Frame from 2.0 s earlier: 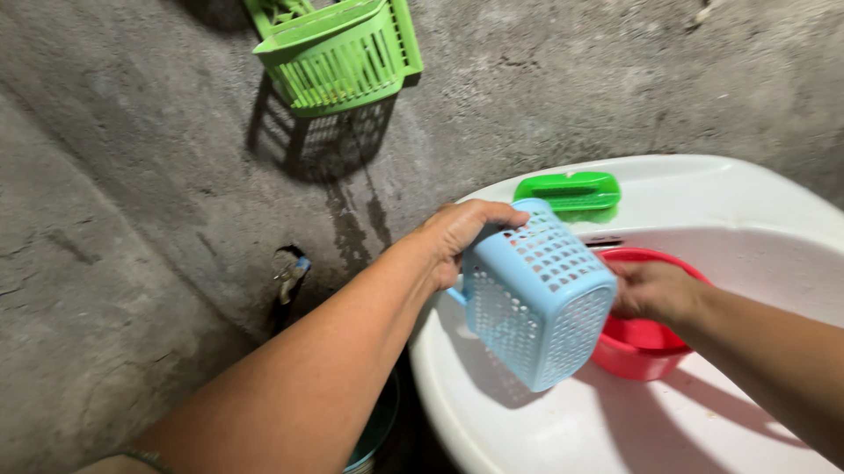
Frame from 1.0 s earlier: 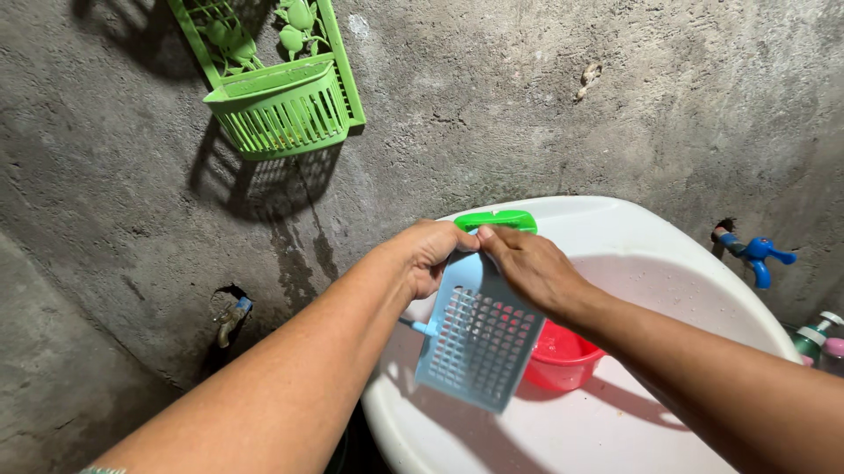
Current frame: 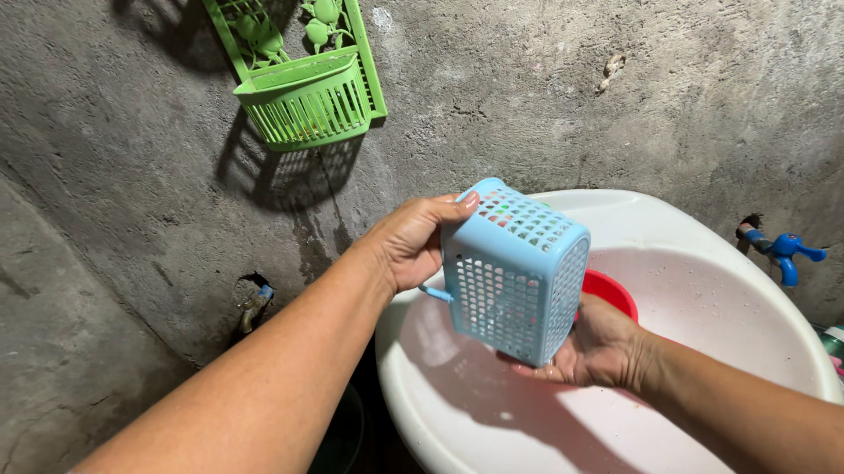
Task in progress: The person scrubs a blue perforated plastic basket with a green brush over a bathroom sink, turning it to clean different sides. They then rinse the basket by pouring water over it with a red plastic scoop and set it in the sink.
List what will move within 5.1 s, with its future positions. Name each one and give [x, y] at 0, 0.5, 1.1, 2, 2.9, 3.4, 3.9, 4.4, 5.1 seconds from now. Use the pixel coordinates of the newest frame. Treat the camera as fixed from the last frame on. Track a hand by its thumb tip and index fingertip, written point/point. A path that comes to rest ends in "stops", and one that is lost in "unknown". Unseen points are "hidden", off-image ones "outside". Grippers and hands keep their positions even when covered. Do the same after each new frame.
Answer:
light blue perforated plastic basket: [516, 273] [499, 299] [496, 325] [500, 303] [504, 287] [506, 291] [497, 320] [491, 330] [499, 330]
left hand: [475, 191]/[497, 202] [498, 245]/[515, 258] [476, 289]/[501, 273] [483, 277]/[496, 267] [497, 275]/[498, 264] [505, 274]/[504, 265] [479, 244]/[502, 258] [468, 250]/[494, 265] [455, 237]/[491, 239]
right hand: [549, 281]/[504, 312] [536, 236]/[514, 248] [566, 307]/[560, 311] [483, 185]/[475, 213] [556, 213]/[548, 227] [532, 219]/[521, 242] [557, 281]/[549, 286] [545, 309]/[527, 317] [472, 237]/[461, 240]

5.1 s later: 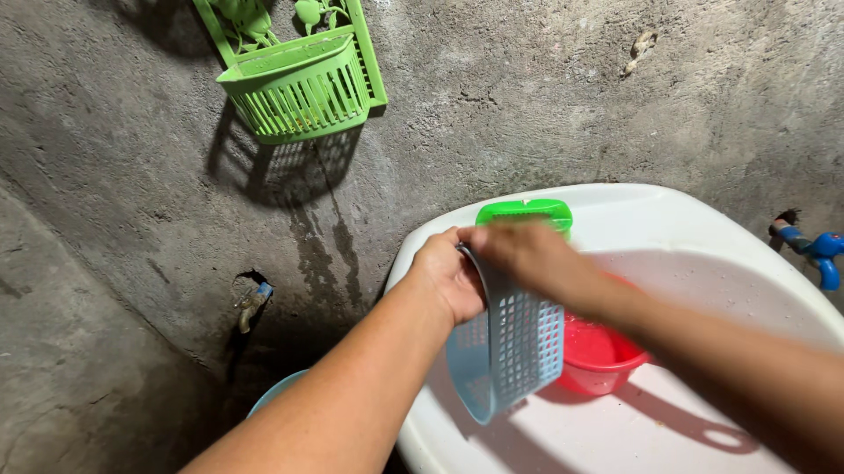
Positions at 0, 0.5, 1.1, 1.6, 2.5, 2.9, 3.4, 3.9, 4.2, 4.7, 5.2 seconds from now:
light blue perforated plastic basket: [508, 336] [511, 347] [537, 297] [537, 309] [496, 315] [507, 316] [502, 307] [511, 281] [531, 274] [569, 224] [561, 213]
left hand: [462, 235]/[501, 238] [482, 240]/[500, 238] [542, 272]/[544, 271] [500, 238]/[522, 262] [490, 299]/[501, 284] [501, 296]/[508, 280] [499, 293]/[496, 285] [507, 266]/[505, 266] [527, 248]/[523, 253] [499, 272]/[499, 288] [504, 282]/[512, 273]
right hand: [479, 239]/[467, 240] [509, 235]/[505, 252] [564, 233]/[530, 285] [565, 254]/[544, 267] [547, 284]/[560, 281] [497, 219]/[493, 251] [535, 231]/[523, 248] [564, 229]/[546, 265] [557, 238]/[544, 253] [603, 195]/[589, 209] [624, 219]/[596, 223]

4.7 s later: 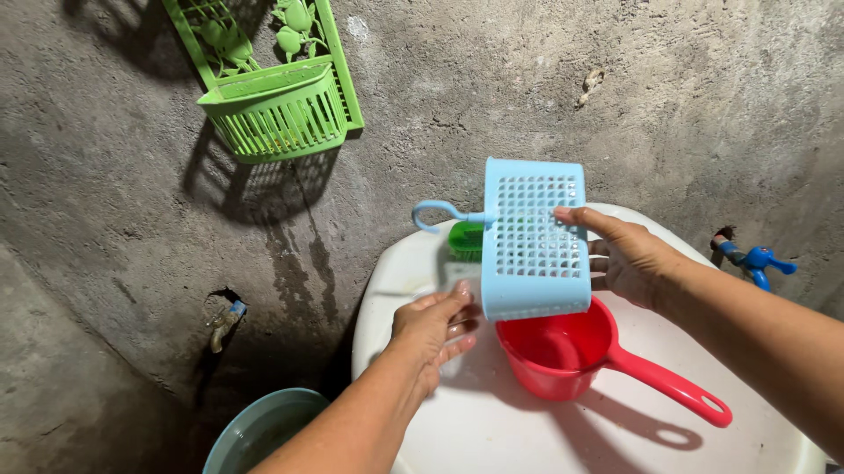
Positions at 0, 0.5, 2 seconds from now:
light blue perforated plastic basket: [534, 240] [526, 230] [541, 255]
left hand: [470, 285]/[471, 301] [476, 295]/[483, 286] [474, 239]/[450, 190]
right hand: [562, 213]/[552, 226] [581, 235]/[558, 239] [598, 290]/[583, 284]

